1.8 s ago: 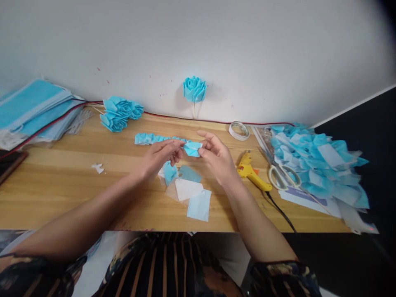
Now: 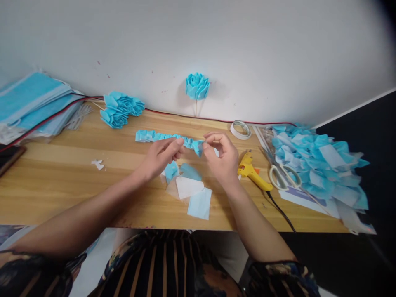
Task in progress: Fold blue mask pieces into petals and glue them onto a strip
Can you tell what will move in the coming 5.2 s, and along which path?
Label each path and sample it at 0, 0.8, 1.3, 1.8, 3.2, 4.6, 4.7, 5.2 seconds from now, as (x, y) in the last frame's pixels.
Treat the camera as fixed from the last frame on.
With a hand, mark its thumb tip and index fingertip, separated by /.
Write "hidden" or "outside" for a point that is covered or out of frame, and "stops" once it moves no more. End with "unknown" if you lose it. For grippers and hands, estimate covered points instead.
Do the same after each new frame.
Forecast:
folded blue mask petal: (196, 148) (188, 153) (191, 151) (189, 152) stops
left hand: (187, 141)/(183, 156) (184, 148)/(180, 158) (186, 148)/(185, 155) (182, 149)/(180, 158) (186, 152)/(183, 161) (191, 150)/(184, 158) (190, 149)/(184, 157) (187, 149)/(182, 157)
right hand: (204, 144)/(206, 144) (209, 141)/(205, 130) (200, 143)/(194, 149) (203, 143)/(199, 141) (196, 148)/(193, 150) (198, 153)/(189, 156) (197, 155)/(188, 157) (196, 149)/(192, 146)

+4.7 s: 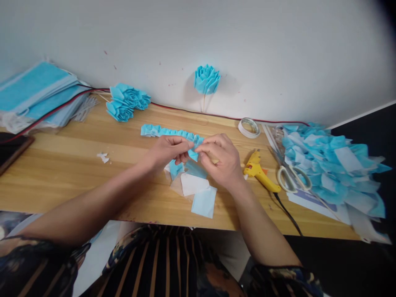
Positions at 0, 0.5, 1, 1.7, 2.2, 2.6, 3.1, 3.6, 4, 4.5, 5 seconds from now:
folded blue mask petal: (193, 153) (195, 151) (195, 150) (195, 149) (193, 150) (193, 149) (193, 148) (193, 143) (193, 145) (192, 142) (196, 148)
left hand: (197, 146)/(190, 154) (194, 145)/(188, 154) (198, 145)/(189, 156) (195, 146)/(190, 153) (196, 144)/(188, 151) (198, 142)/(188, 151) (193, 143)/(186, 150) (193, 139)/(186, 146) (194, 140)/(190, 144) (193, 139)/(188, 143) (195, 148)/(191, 155)
right hand: (204, 152)/(195, 154) (204, 146)/(199, 143) (203, 148)/(201, 148) (203, 147)/(200, 146) (203, 149)/(196, 151) (203, 150)/(195, 150) (209, 145)/(204, 138) (207, 145)/(205, 137) (202, 149)/(202, 148) (214, 141)/(211, 134) (199, 155)/(196, 134)

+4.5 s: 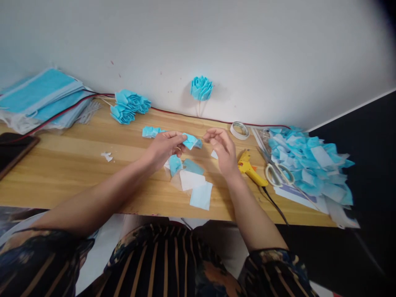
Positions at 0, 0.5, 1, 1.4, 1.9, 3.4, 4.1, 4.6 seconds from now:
folded blue mask petal: (190, 141) (194, 147) (196, 149) (200, 144) (197, 145) (201, 139) (206, 144) (207, 144)
left hand: (192, 138)/(187, 142) (193, 146)/(190, 153) (197, 148)/(195, 151) (199, 152)/(194, 151) (195, 148)/(189, 151) (188, 134)/(189, 139) (188, 141)/(184, 146) (202, 140)/(198, 149)
right hand: (209, 140)/(206, 134) (197, 153)/(193, 135) (198, 153)/(194, 134) (201, 148)/(198, 130) (196, 151)/(194, 131) (208, 140)/(208, 126) (212, 143)/(212, 133) (213, 146)/(213, 129)

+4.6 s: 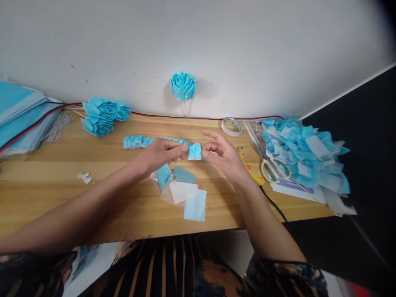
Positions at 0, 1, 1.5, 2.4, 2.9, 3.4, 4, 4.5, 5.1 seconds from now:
folded blue mask petal: (195, 151) (184, 195) (176, 197) (177, 200) (177, 199) (169, 185) (192, 165) (206, 142) (196, 145)
yellow hot glue gun: (247, 167) (260, 160) (222, 150) (220, 149) (215, 150) (239, 159) (249, 166) stops
left hand: (189, 149)/(186, 158) (181, 189)/(178, 198) (173, 186)/(173, 196) (172, 188)/(172, 199) (173, 188)/(170, 200) (164, 176)/(158, 192) (189, 161)/(185, 170) (183, 136)/(183, 147) (181, 148)/(180, 154)
right hand: (202, 153)/(201, 133) (252, 167)/(254, 147) (215, 152)/(211, 157) (211, 153)/(216, 160) (207, 156)/(206, 149) (235, 163)/(238, 144) (204, 158)/(199, 149) (211, 141)/(212, 132) (201, 141)/(201, 135)

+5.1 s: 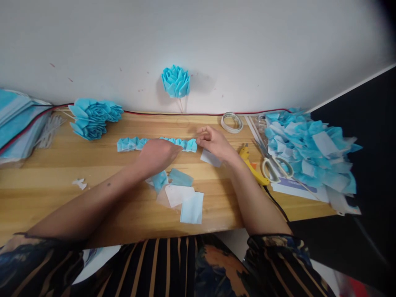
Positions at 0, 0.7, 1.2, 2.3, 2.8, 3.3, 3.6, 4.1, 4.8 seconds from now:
left hand: (176, 150)/(176, 155) (180, 152)/(177, 158) (179, 152)/(178, 157) (178, 153)/(176, 158) (179, 152)/(178, 155) (178, 152)/(176, 158) (180, 151)/(179, 155) (177, 148)/(183, 146) (183, 138)/(179, 142)
right hand: (197, 142)/(198, 134) (197, 143)/(195, 136) (197, 144)/(193, 137) (202, 138)/(194, 137) (194, 144)/(182, 136) (199, 137)/(190, 129) (206, 137)/(198, 131) (201, 142)/(191, 135) (195, 140)/(197, 128)

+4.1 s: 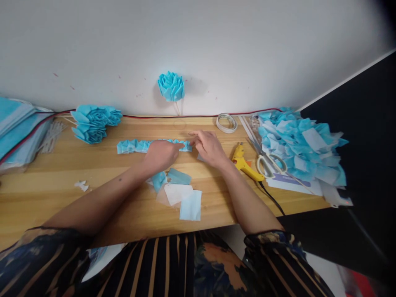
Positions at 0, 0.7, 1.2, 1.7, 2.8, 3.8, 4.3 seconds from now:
pale blue mask square: (191, 205) (191, 205) (191, 205) (191, 205) (191, 205) (182, 197) (183, 194)
blue and white mask scrap: (158, 179) (158, 179) (158, 179) (158, 179) (158, 179) (150, 171) (147, 170)
left hand: (175, 149)/(180, 147) (180, 138)/(176, 142) (196, 177)/(177, 181) (187, 208)/(182, 218) (79, 191)/(85, 180) (147, 180)/(158, 170) (133, 171)/(139, 180)
right hand: (198, 142)/(188, 135) (192, 140)/(193, 129) (183, 175)/(178, 153) (182, 210)/(172, 186) (208, 191)/(203, 197) (176, 202)/(169, 172) (194, 181)/(186, 188)

